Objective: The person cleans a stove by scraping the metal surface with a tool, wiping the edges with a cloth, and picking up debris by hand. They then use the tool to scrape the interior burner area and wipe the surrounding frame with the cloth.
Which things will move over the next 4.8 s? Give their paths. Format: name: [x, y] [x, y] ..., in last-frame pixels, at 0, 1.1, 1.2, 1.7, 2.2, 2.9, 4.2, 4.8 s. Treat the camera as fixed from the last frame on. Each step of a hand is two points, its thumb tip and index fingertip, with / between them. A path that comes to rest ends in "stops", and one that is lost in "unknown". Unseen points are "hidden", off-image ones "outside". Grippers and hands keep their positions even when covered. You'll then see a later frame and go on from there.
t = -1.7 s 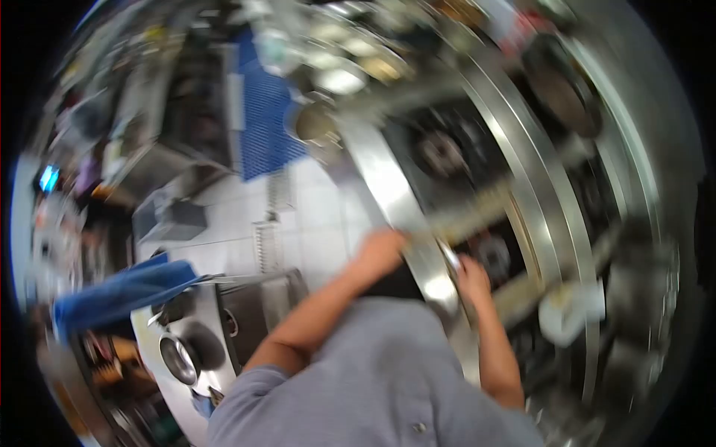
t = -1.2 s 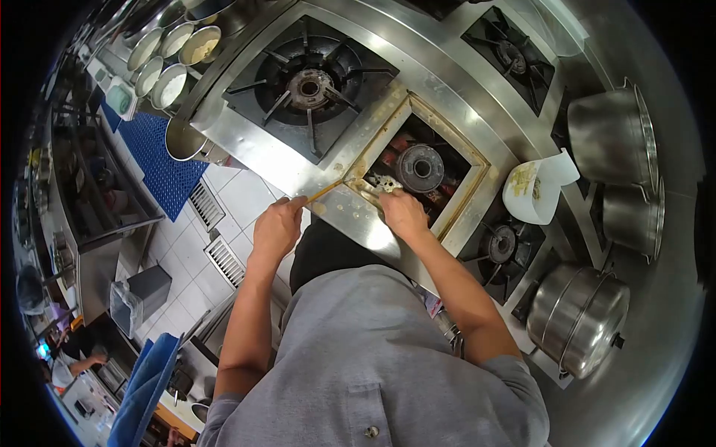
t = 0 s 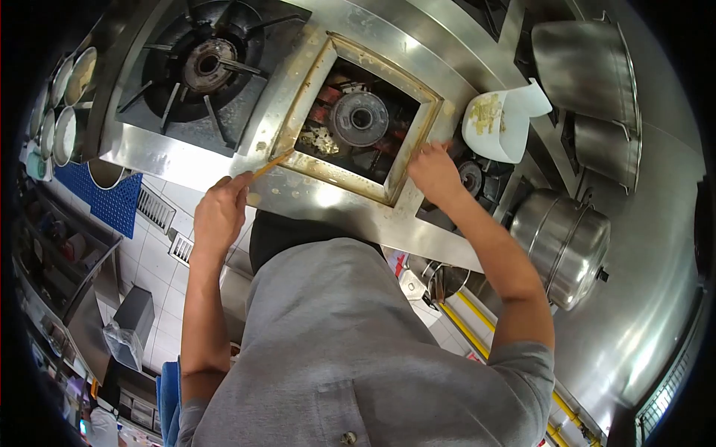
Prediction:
thin yellow wooden stick: [271, 165] [282, 181] [279, 181] [276, 178] [274, 176] [286, 167] [266, 172] [255, 178]
metal scraper with brown wooden handle: [432, 153] [390, 150] [392, 147] [405, 150] [436, 190] [427, 156] [384, 83] [356, 98]
left hand: [243, 188]/[248, 175] [258, 205]/[261, 191] [254, 206]/[259, 191] [251, 204]/[256, 191] [247, 202]/[251, 188] [256, 193]/[261, 179] [236, 205]/[240, 190] [230, 211]/[232, 195]
right hand: [420, 173]/[422, 173] [399, 180]/[403, 181] [400, 180]/[404, 181] [404, 181]/[408, 180] [416, 199]/[421, 197] [416, 174]/[414, 172] [371, 76]/[370, 71] [350, 103]/[349, 100]

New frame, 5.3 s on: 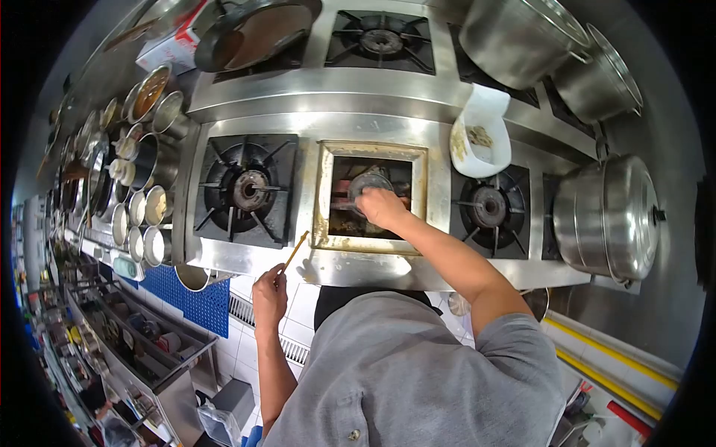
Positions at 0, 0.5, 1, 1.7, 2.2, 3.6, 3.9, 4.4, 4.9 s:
thin yellow wooden stick: [294, 251] [327, 242] [325, 262] [310, 260] [276, 279] [282, 282] [274, 278] [280, 279] [287, 279]
metal scraper with brown wooden handle: [360, 203] [506, 156] [473, 151] [480, 155] stops
small grimy cleaning cloth: hidden hidden hidden [415, 136] [377, 146] [345, 142] [395, 151] [375, 150] [343, 143]
left hand: [282, 277]/[282, 267] [311, 268]/[311, 256] [315, 287]/[313, 278] [299, 286]/[298, 277] [270, 306]/[268, 296] [278, 311]/[277, 301] [273, 309]/[271, 298] [279, 309]/[275, 298] [285, 306]/[281, 296]
right hand: [363, 206]/[365, 206] [506, 163]/[506, 151] [479, 140]/[477, 138] [424, 138]/[427, 133] [383, 150]/[382, 148] [351, 147]/[351, 144] [394, 153]/[392, 144] [376, 152]/[375, 147] [354, 152]/[350, 148]

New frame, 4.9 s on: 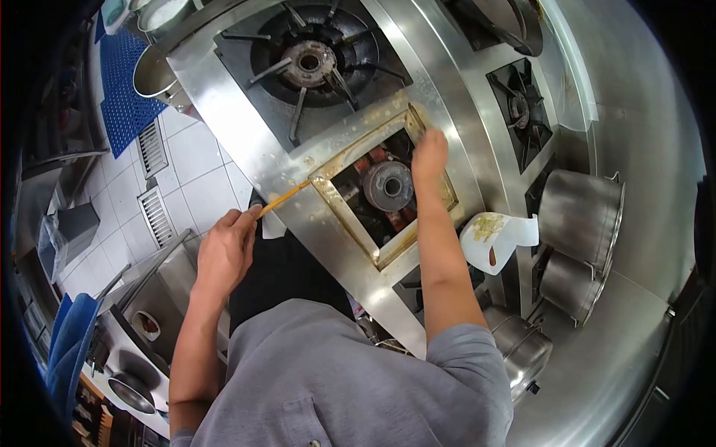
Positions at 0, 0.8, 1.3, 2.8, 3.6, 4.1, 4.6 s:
thin yellow wooden stick: [283, 199] [365, 203] hidden hidden hidden hidden hidden
small grimy cleaning cloth: [430, 131] [432, 141] [447, 207] [419, 119] [372, 149] [387, 121] [361, 153]
left hand: [253, 226]/[258, 209] [324, 234]/[336, 214] [508, 265]/[512, 260] [185, 337]/[187, 341] [197, 307]/[196, 301] [194, 292]/[195, 284] [186, 295]/[188, 288]
right hand: [427, 146]/[428, 141] [436, 153]/[437, 146] [446, 209]/[454, 208] [421, 127]/[426, 119] [385, 157]/[379, 152] [381, 126]/[379, 127] [357, 157]/[353, 157]

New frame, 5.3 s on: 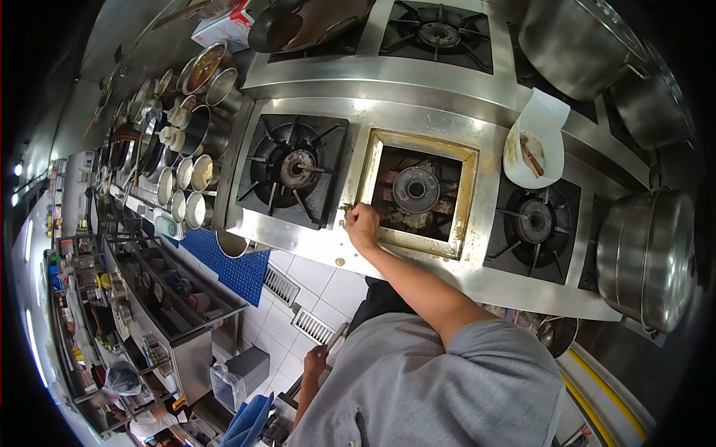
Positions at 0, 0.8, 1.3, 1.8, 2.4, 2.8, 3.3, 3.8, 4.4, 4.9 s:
small grimy cleaning cloth: [348, 210] [347, 234] [351, 231] [352, 232] [421, 247] [447, 244] [449, 249] [471, 166] [469, 171] [467, 172]
left hand: [325, 350]/[324, 346] [347, 355]/[348, 352] [340, 352]/[338, 346] [354, 368]/[355, 363] [357, 359]/[357, 353] [355, 352]/[355, 348] [360, 356]/[360, 351] [362, 356]/[363, 352] [375, 365]/[376, 361] [377, 358]/[378, 354]
right hand: [352, 209]/[356, 212] [358, 232]/[358, 233] [357, 228]/[356, 225] [357, 234]/[353, 233] [425, 241]/[422, 240] [456, 246]/[454, 250] [458, 244]/[461, 245] [474, 181]/[475, 181] [473, 178]/[475, 179] [470, 179]/[472, 175]

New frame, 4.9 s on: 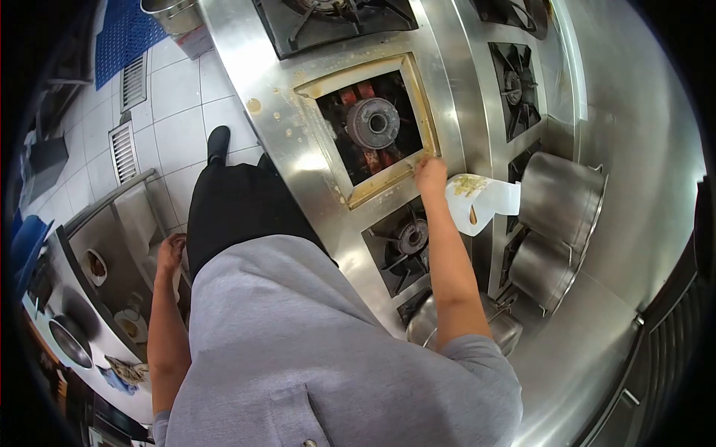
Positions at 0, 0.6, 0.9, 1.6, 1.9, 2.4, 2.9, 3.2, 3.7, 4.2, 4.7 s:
small grimy cleaning cloth: [422, 160] [432, 132] [430, 121] [436, 144] [433, 138] [436, 144] [432, 138] [423, 83] [420, 80] [423, 93] [426, 107]
left hand: [181, 241]/[182, 236] [177, 254]/[178, 248] [170, 257]/[170, 251] [173, 245]/[172, 237] [167, 243]/[166, 236] [164, 228]/[165, 219] [168, 232]/[169, 224] [165, 236]/[167, 225] [170, 246]/[171, 236] stops
right hand: [418, 166]/[421, 165] [436, 139]/[439, 137] [433, 129]/[437, 129] [440, 146]/[443, 148] [438, 144]/[440, 146] [437, 144]/[440, 146] [436, 135]/[439, 136] [424, 91]/[428, 92] [424, 86]/[428, 88] [427, 100]/[434, 102] [428, 105]/[437, 108]

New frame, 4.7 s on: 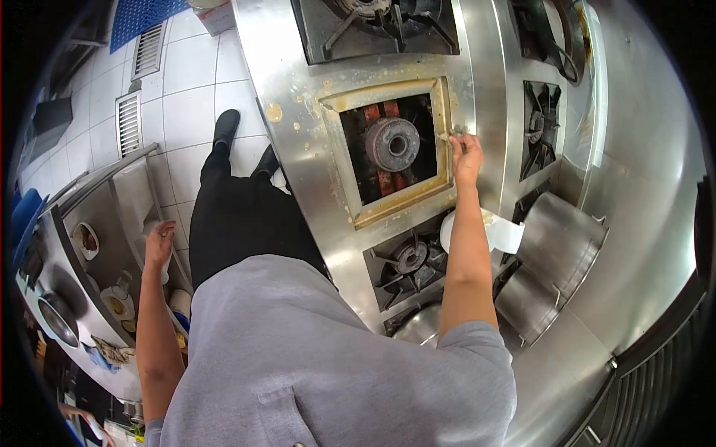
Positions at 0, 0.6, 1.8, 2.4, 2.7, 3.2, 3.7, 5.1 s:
small grimy cleaning cloth: [450, 136] [450, 112] [472, 169] [440, 177] [433, 183] [445, 172] [441, 174] [454, 148]
left hand: [169, 233]/[171, 223] [172, 234]/[174, 225] [166, 232]/[168, 224] [167, 239]/[170, 231] [163, 232]/[165, 222] [168, 238]/[170, 230] [167, 226]/[169, 220] [323, 22]/[344, 31]
right hand: [452, 134]/[460, 139] [451, 115]/[460, 118] [469, 170]/[472, 170] [443, 184]/[443, 180] [424, 188]/[425, 188] [447, 178]/[451, 176] [443, 179]/[446, 173] [450, 147]/[449, 147]

